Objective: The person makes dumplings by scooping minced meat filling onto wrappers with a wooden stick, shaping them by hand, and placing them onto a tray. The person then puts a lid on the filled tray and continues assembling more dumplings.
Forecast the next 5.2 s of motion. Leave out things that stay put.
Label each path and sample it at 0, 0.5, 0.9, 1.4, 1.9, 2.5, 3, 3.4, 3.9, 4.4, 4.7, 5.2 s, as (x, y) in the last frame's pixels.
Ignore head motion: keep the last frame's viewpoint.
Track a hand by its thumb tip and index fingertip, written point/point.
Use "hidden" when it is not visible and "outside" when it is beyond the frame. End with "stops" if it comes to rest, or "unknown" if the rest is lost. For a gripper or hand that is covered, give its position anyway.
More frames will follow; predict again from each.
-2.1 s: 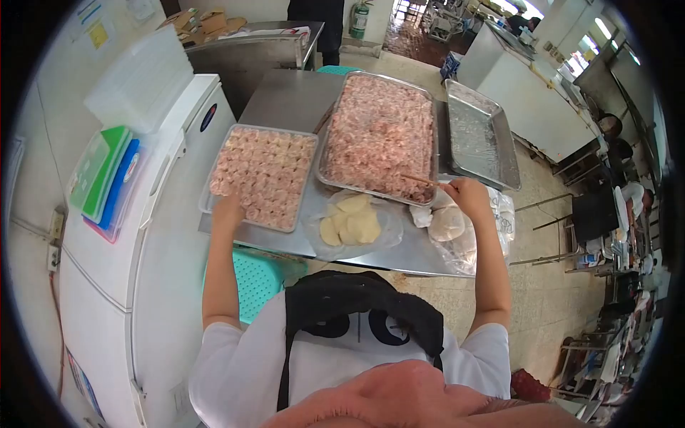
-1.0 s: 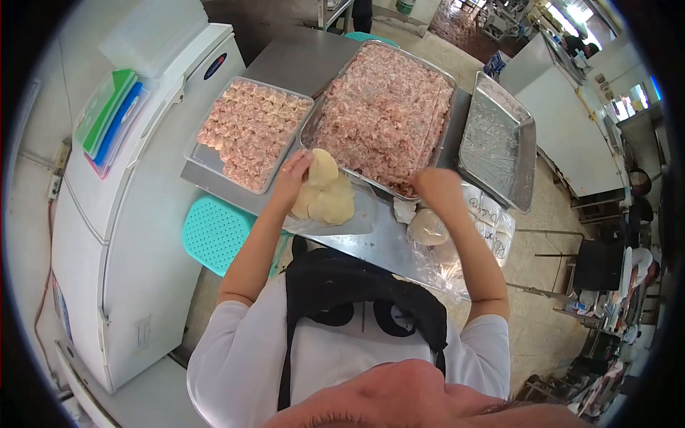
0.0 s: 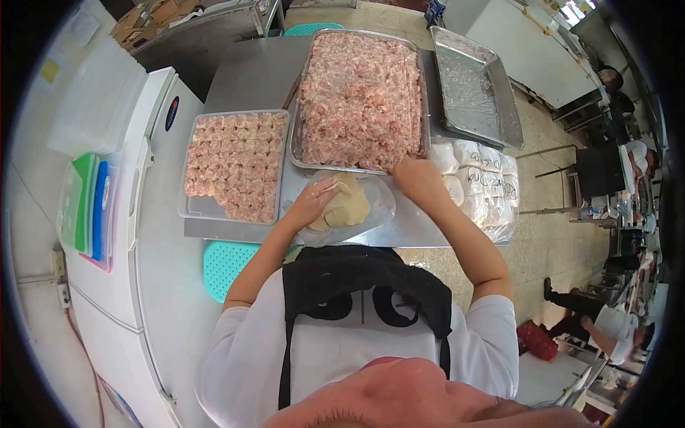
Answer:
wooden stick: (390, 171) (401, 169) (384, 167) (401, 165) (386, 155) (405, 165) (431, 151) (413, 164) (389, 165) (376, 175) (372, 177) (399, 175)
dumpling wrapper / meat dumpling: (341, 186) (339, 192) (339, 190) (331, 146) (331, 138) (355, 150) (363, 147) (360, 153) (287, 162) (207, 209) (216, 205) hidden
left hand: (337, 190)/(336, 179) (337, 189)/(342, 183) (337, 177)/(346, 173) (291, 128)/(330, 119) (293, 116)/(325, 115) (368, 160)/(359, 142) (385, 159)/(369, 133) (379, 167)/(364, 141) (309, 183)/(303, 151) (209, 213)/(197, 190) (218, 209)/(209, 183) (214, 207)/(205, 184)
right hand: (401, 169)/(406, 170) (409, 170)/(415, 172) (392, 167)/(397, 170) (410, 170)/(406, 162) (400, 166)/(398, 154) (416, 168)/(407, 157) (440, 155)/(436, 149) (435, 165)/(428, 152) (399, 172)/(393, 161) (382, 184)/(376, 178) (378, 185)/(370, 179) (408, 181)/(399, 177)

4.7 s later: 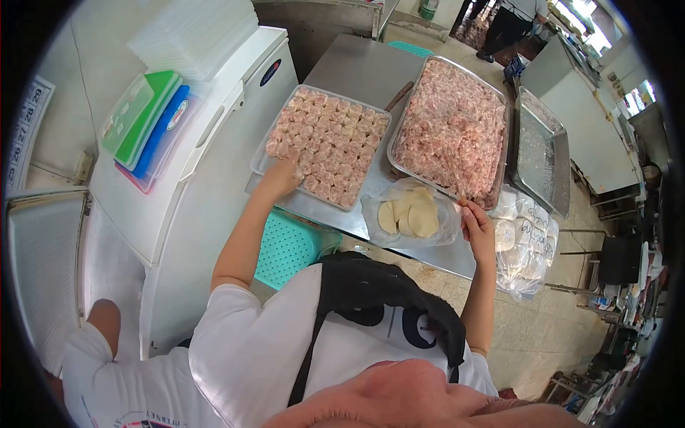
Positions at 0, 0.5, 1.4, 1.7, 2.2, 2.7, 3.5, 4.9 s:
wooden stick: (461, 198) (480, 204) (492, 201) (497, 195) (475, 199) (468, 169) (480, 170) (482, 171)
dumpling wrapper / meat dumpling: hidden hidden hidden (431, 202) (415, 190) (444, 160) (442, 150) (449, 143)
left hand: (296, 177)/(296, 149) (295, 173)/(292, 148) (436, 224)/(434, 214) (432, 200)/(428, 198) (416, 171)/(422, 177) (435, 133)/(450, 138) (421, 117)/(447, 126) (463, 157)/(456, 135)
right hand: (466, 206)/(459, 199) (486, 212)/(478, 206) (496, 203)/(499, 205) (501, 193)/(507, 196) (478, 201)/(485, 210) (475, 174)/(466, 176) (492, 184)/(490, 173) (492, 180)/(489, 173)

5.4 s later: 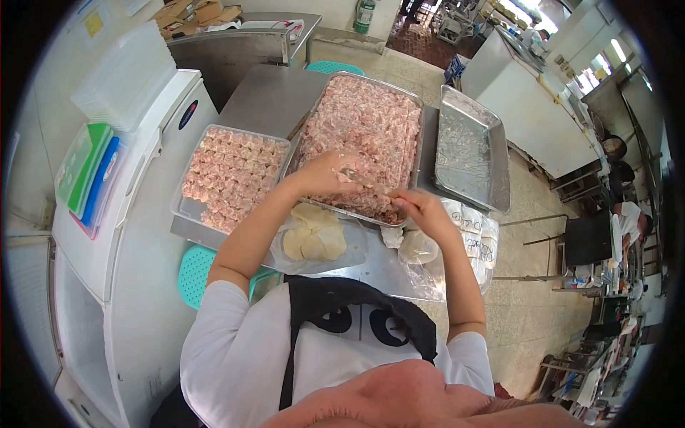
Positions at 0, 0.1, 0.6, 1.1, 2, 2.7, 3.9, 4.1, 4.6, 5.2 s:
wooden stick: (379, 190) (387, 184) (379, 192) (380, 191) (387, 202) (412, 186) (409, 211) (397, 213) (382, 206) (370, 213)
dumpling wrapper / meat dumpling: (347, 173) (339, 164) (344, 172) (328, 172) (194, 206) hidden hidden hidden hidden hidden
left hand: (362, 189)/(364, 165) (358, 181)/(350, 164) (355, 184)/(355, 163) (345, 186)/(343, 167) (196, 212)/(189, 188) (262, 205)/(263, 183) (312, 252)/(310, 236) (323, 243)/(323, 228) (304, 193)/(317, 195) (325, 228)/(327, 219)
right hand: (396, 205)/(392, 196) (403, 195)/(401, 185) (398, 204)/(395, 194) (397, 200)/(394, 190) (392, 206)/(386, 199) (433, 187)/(442, 190) (428, 208)/(429, 212) (412, 215)/(415, 216) (385, 201)/(395, 206) (373, 214)/(384, 216)

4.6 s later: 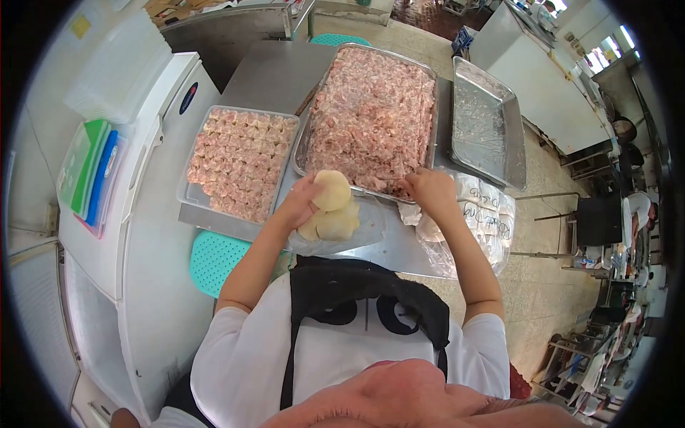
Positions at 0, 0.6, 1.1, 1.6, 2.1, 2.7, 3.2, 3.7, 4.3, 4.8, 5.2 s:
wooden stick: (400, 183) (387, 190) (385, 172) (360, 173) (376, 169) (417, 185) (399, 166) (413, 172) (437, 179) (405, 190) (337, 199)
dumpling wrapper / meat dumpling: (331, 190) (341, 199) (341, 176) (335, 162) (328, 152) (371, 164) (357, 149) (384, 161) (377, 171) (328, 176) (226, 178)
left hand: (318, 172)/(332, 174) (341, 207)/(344, 198) (335, 162)/(345, 162) (307, 132)/(341, 129) (299, 117)/(337, 121) (385, 172)/(390, 136) (367, 164)/(360, 149) (396, 176)/(398, 151) (392, 181)/(394, 147) (349, 197)/(334, 155) (238, 195)/(234, 168)
right hand: (404, 178)/(414, 183) (391, 191)/(402, 193) (391, 172)/(380, 175) (366, 182)/(366, 173) (397, 188)/(398, 173) (435, 190)/(424, 187) (415, 170)/(409, 162) (431, 177)/(424, 167) (452, 185)/(444, 175) (421, 195)/(419, 183) (350, 207)/(348, 194)

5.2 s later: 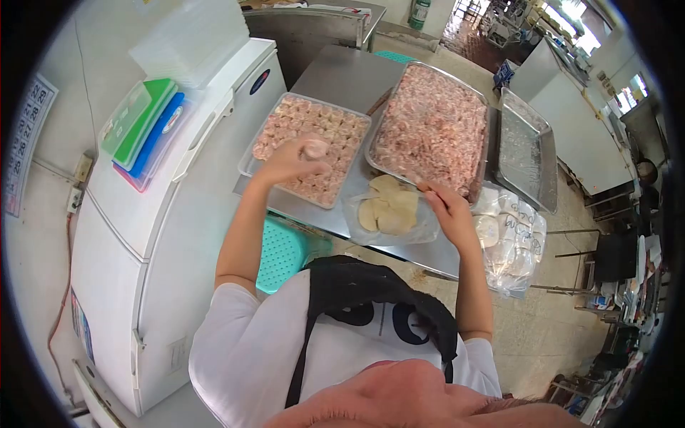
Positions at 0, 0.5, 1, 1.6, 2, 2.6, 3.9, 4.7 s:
wooden stick: (417, 184) (428, 201) (420, 204) (405, 187) (428, 183) (472, 189) (475, 175) (464, 144)
dumpling wrapper / meat dumpling: (314, 150) (263, 169) (269, 166) hidden hidden hidden hidden hidden
left hand: (324, 167)/(321, 143) (263, 170)/(262, 145) (271, 165)/(268, 143) (263, 159)/(267, 142) (265, 163)/(267, 147) (263, 156)/(253, 134) (410, 210)/(407, 207) (410, 204)/(408, 203)
right hand: (429, 191)/(427, 181) (432, 219)/(426, 215) (424, 222)/(418, 218) (412, 204)/(407, 200) (438, 202)/(430, 205) (475, 185)/(476, 186) (475, 167)/(479, 172) (468, 143)/(475, 149)

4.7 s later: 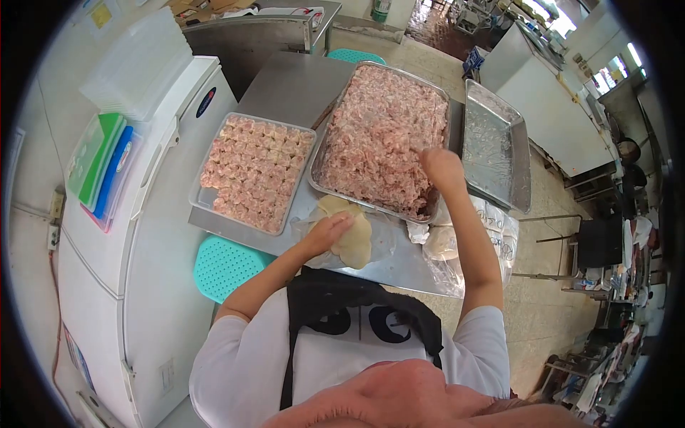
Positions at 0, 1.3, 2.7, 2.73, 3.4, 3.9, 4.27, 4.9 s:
wooden stick: (417, 152) (417, 125) (369, 150) (374, 145) (431, 135) (433, 199) (457, 164) (439, 167)
round dumpling wrapper: (345, 221) (326, 204) (272, 191) (271, 191) (286, 205) (317, 205) (314, 204) (284, 217)
left hand: (356, 227)/(354, 225) (318, 201)/(325, 194) (272, 189)/(278, 182) (270, 190)/(277, 183) (274, 194)/(289, 195) (320, 198)/(325, 197) (321, 199)/(325, 197) (284, 210)/(290, 207)
right hand: (421, 152)/(431, 156) (434, 127)/(445, 133) (369, 153)/(386, 146) (375, 143)/(391, 137) (444, 137)/(456, 137) (440, 202)/(447, 209) (466, 167)/(475, 173) (449, 168)/(452, 169)

